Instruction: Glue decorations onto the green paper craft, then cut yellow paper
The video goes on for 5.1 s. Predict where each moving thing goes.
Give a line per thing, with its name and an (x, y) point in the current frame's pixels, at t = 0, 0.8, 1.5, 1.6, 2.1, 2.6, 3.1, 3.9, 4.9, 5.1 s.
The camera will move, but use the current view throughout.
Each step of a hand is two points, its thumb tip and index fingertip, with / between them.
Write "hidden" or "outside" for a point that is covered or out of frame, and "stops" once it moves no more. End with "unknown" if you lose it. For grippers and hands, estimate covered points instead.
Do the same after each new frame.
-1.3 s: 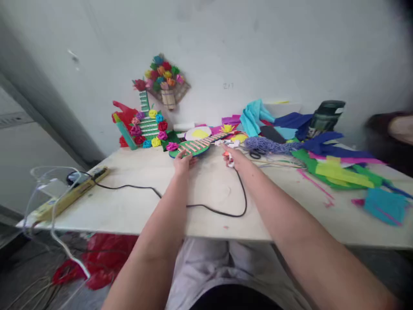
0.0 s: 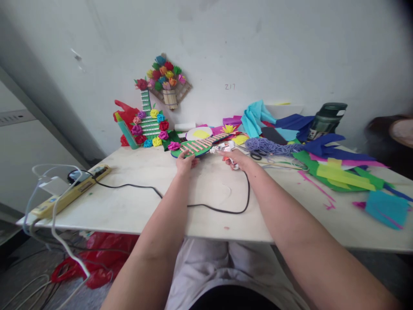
white hot glue gun with black cord: (225, 150) (226, 150) (229, 149) (229, 149) (232, 146) (234, 145) (233, 145) (230, 146) stops
left hand: (194, 155)/(189, 150) (195, 154)/(190, 150) (182, 154)/(182, 153) (183, 154)/(183, 153) (184, 156)/(181, 150) (182, 153)/(176, 145) (192, 151)/(191, 148) (195, 155)/(192, 153) stops
right hand: (218, 151)/(224, 158) (219, 149)/(224, 157) (223, 145)/(226, 153) (224, 145)/(226, 153) (227, 142)/(228, 152) (232, 138)/(230, 150) (231, 140)/(229, 150) (227, 142)/(226, 152) stops

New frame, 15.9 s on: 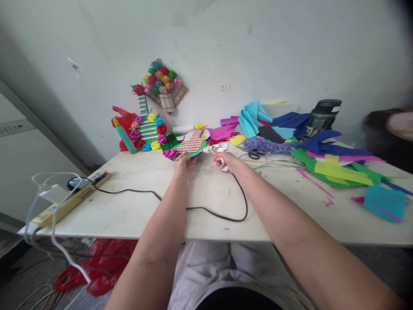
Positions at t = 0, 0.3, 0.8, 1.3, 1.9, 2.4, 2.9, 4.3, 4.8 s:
white hot glue gun with black cord: (218, 151) (218, 151) (220, 150) (220, 150) (217, 151) (217, 151) (219, 151) (227, 147) (227, 148)
left hand: (190, 156)/(188, 151) (190, 157)/(188, 151) (190, 158)/(188, 152) (190, 158)/(188, 152) (189, 156)/(187, 151) (190, 157)/(188, 151) (189, 156)/(187, 151) (202, 160)/(202, 153) (200, 160)/(195, 155)
right hand: (211, 150)/(215, 159) (212, 150)/(215, 159) (213, 149)/(216, 157) (213, 149)/(216, 158) (210, 151)/(214, 160) (210, 152)/(213, 160) (212, 152)/(217, 161) (222, 147)/(223, 153) (222, 147)/(223, 154)

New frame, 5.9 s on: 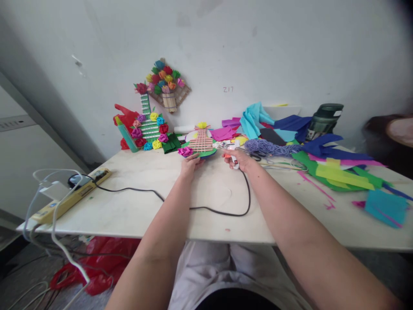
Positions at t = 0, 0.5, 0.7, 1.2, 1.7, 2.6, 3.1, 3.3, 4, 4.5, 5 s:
left hand: (201, 159)/(200, 154) (200, 158)/(201, 154) (201, 157)/(202, 153) (206, 156)/(207, 151) (213, 155)/(212, 151) (210, 153)/(210, 148) stops
right hand: (223, 150)/(223, 156) (221, 155)/(226, 160) (220, 157)/(225, 160) (225, 153)/(230, 156) (231, 156)/(235, 158) (228, 159)/(232, 161) (227, 158)/(231, 160) (227, 159)/(231, 161) (230, 157)/(235, 160) (231, 157)/(236, 160) (228, 159)/(234, 161)

